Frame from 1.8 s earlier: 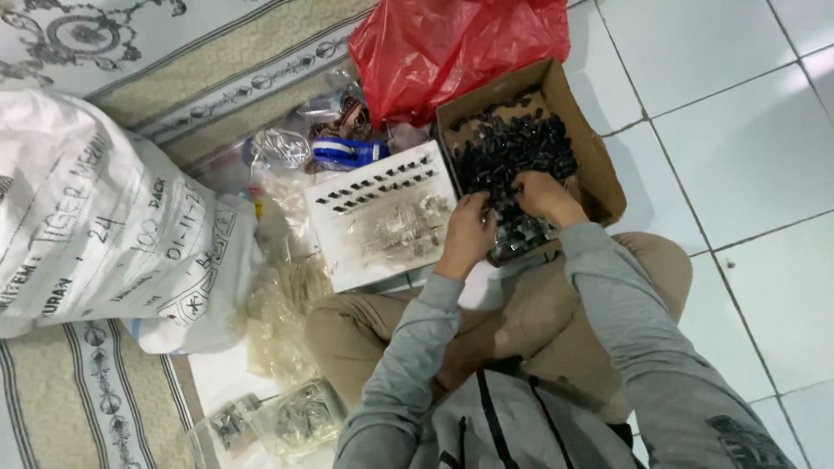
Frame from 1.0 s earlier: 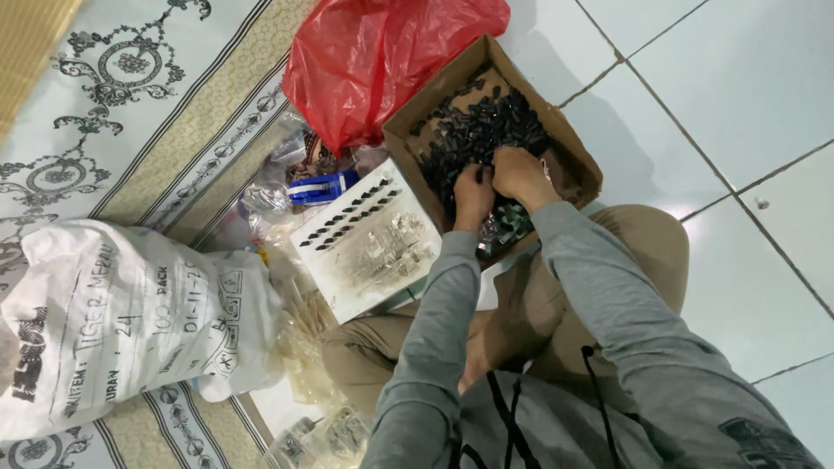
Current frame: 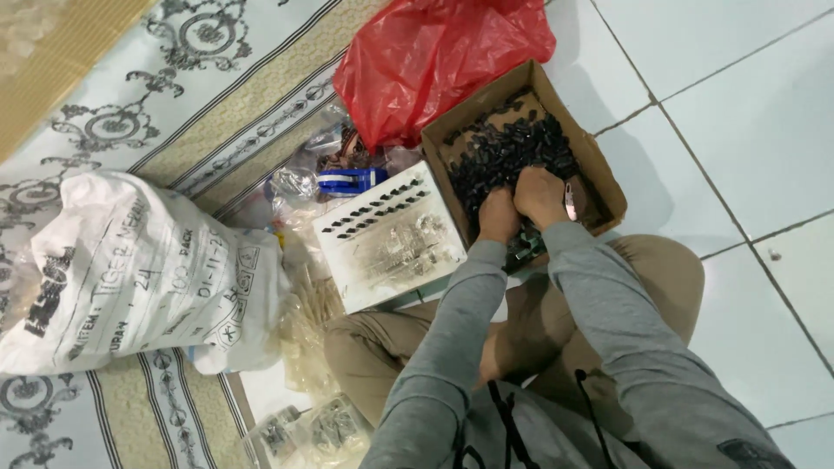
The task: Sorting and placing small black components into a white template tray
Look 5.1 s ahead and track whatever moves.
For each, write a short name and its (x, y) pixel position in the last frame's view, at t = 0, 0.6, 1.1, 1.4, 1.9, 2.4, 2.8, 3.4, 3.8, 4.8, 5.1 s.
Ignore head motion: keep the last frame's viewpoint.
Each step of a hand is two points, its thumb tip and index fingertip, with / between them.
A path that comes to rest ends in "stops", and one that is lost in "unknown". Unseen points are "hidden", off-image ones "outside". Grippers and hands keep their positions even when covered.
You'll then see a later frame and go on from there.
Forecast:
small black component: hidden (486, 193) (415, 257) (411, 264) (395, 265) (335, 248) (334, 234) stops
left hand: (508, 204)/(511, 200) (457, 212)/(460, 203) (412, 265)/(411, 256) (410, 272)/(411, 262) (394, 268)/(394, 259) (338, 267)/(322, 253) (353, 253)/(333, 241) (353, 252)/(334, 236) (351, 251)/(335, 238) (458, 231)/(461, 216) (501, 191)/(502, 172)
right hand: (527, 185)/(529, 192) (489, 193)/(484, 188) (423, 257)/(422, 256) (416, 268)/(415, 267) (397, 268)/(396, 265) (339, 249)/(335, 244) (338, 237)/(334, 232) (341, 236)/(337, 229) (335, 240)/(335, 233) (524, 216)/(528, 212) (535, 211)/(540, 214)

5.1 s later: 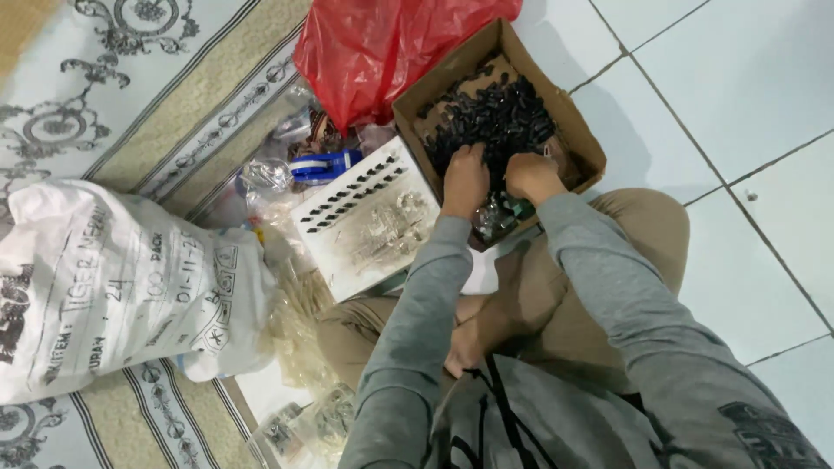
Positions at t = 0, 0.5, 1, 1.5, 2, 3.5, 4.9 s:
small black component: hidden hidden hidden hidden (500, 144) (451, 219) (415, 178)
left hand: (481, 165)/(481, 146) (491, 164)/(496, 146) (492, 163)/(494, 158) (499, 174)/(504, 166) (483, 170)/(484, 161) (442, 231)/(445, 220) (410, 215)/(392, 193)
right hand: (517, 183)/(522, 186) (513, 156)/(513, 167) (512, 152)/(514, 167) (518, 158)/(517, 168) (501, 144)/(503, 145) (456, 221)/(452, 215) (415, 183)/(410, 178)

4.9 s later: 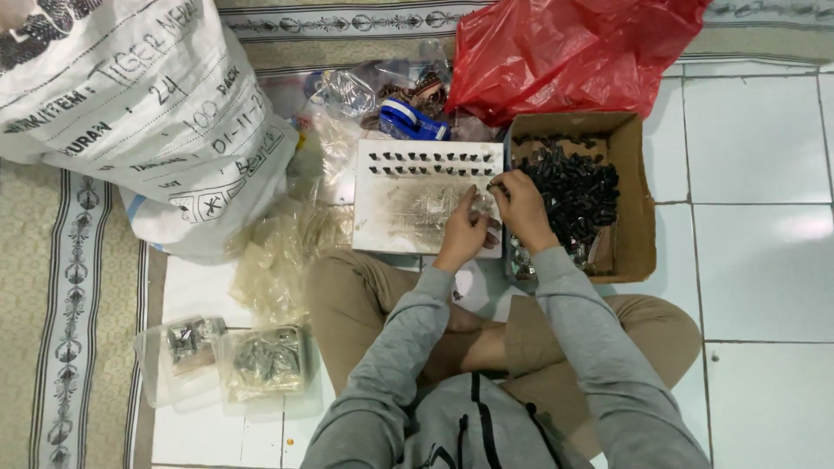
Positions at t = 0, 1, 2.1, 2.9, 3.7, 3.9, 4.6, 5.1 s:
small black component: hidden hidden hidden hidden (559, 210) (561, 210) (576, 218) (541, 232)
left hand: (485, 214)/(475, 186) (490, 217)/(486, 193) (554, 184)/(561, 180) (555, 208)/(552, 208) (555, 212)/(554, 208) (559, 212)/(562, 209) (571, 219)/(573, 217) (535, 240)/(539, 234)
right hand: (493, 190)/(492, 184) (520, 195)/(519, 183) (588, 206)/(585, 211) (563, 208)/(562, 211) (564, 211)/(569, 218) (563, 213)/(571, 220) (583, 216)/(580, 215) (549, 234)/(547, 233)

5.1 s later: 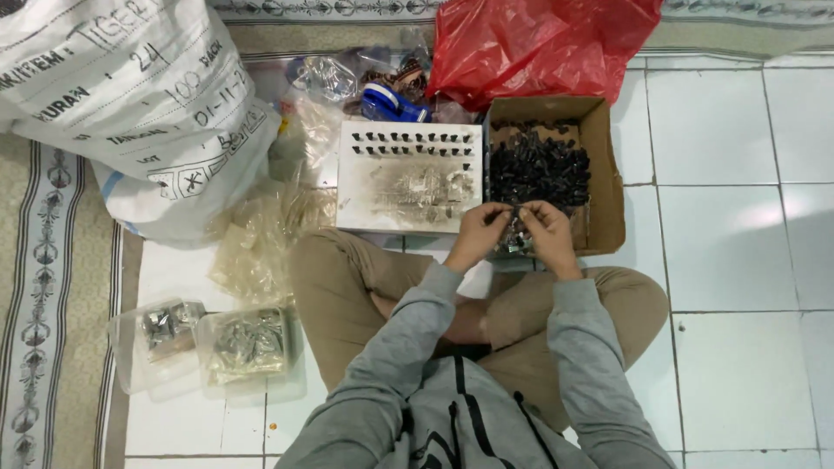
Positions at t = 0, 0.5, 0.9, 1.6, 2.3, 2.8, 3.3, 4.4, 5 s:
small black component: (515, 208) (475, 211) (468, 210) (470, 210) (464, 205) (460, 185) (456, 158) stops
left hand: (509, 215)/(513, 209) (468, 213)/(471, 206) (461, 214)/(463, 207) (463, 217)/(466, 206) (454, 215)/(456, 205) (452, 203)/(448, 183) (458, 193)/(446, 163) (528, 222)/(527, 214) (537, 183)/(547, 170)
right hand: (523, 210)/(520, 209) (478, 217)/(477, 215) (474, 217)/(473, 216) (479, 216)/(475, 213) (466, 211)/(468, 204) (466, 187)/(466, 179) (459, 166)/(460, 161) (565, 227)/(572, 229) (556, 186)/(551, 176)

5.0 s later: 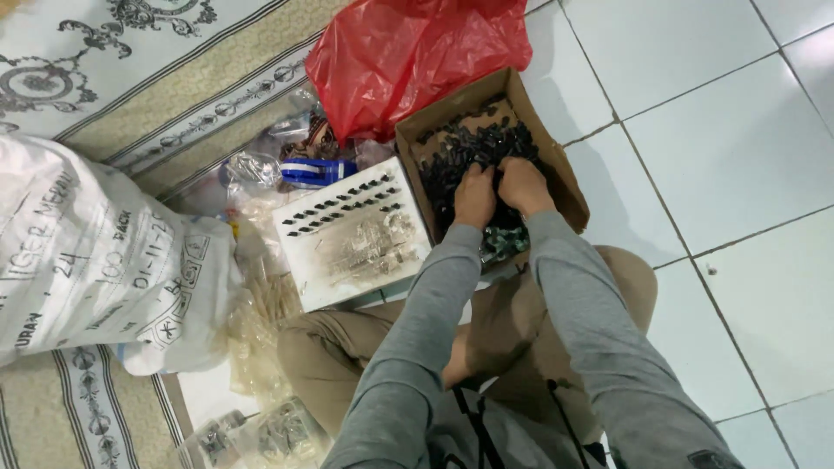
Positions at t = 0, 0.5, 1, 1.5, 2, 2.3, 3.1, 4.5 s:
small black component: hidden hidden hidden hidden hidden hidden (441, 221) (397, 257)
left hand: (486, 185)/(491, 168) (486, 192)/(488, 172) (483, 199)/(488, 181) (482, 203)/(487, 197) (482, 211)/(486, 194) (479, 212)/(483, 194) (430, 243)/(429, 233) (388, 269)/(386, 261)
right hand: (507, 180)/(501, 168) (509, 180)/(500, 163) (499, 186)/(497, 181) (497, 193)/(495, 197) (499, 187)/(502, 193) (495, 195)/(503, 196) (444, 227)/(441, 226) (391, 269)/(390, 262)

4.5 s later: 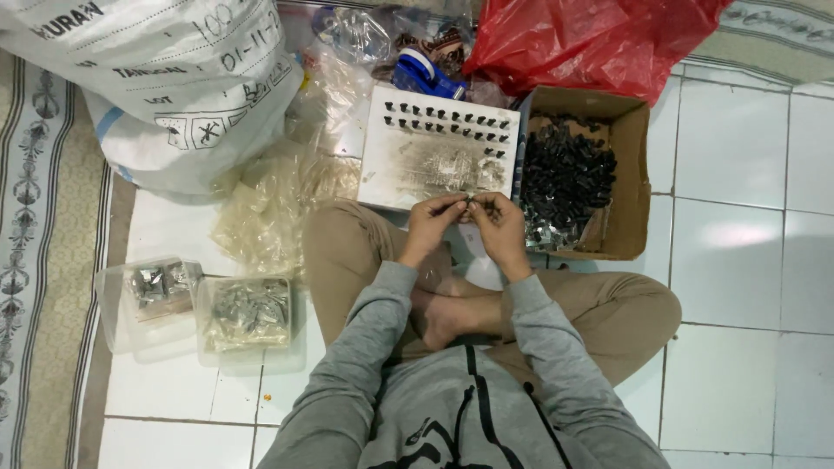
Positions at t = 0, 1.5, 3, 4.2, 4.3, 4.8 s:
small black component: (468, 199) (476, 146) stops
left hand: (465, 204)/(464, 196) (474, 179)/(469, 149) (551, 202)/(552, 194) (563, 186)/(580, 171) (566, 189)/(580, 169) (555, 188)/(558, 182)
right hand: (471, 205)/(472, 199) (479, 152)/(479, 146) (561, 217)/(565, 206) (578, 181)/(578, 175) (575, 181)/(573, 176) (576, 185)/(570, 185)

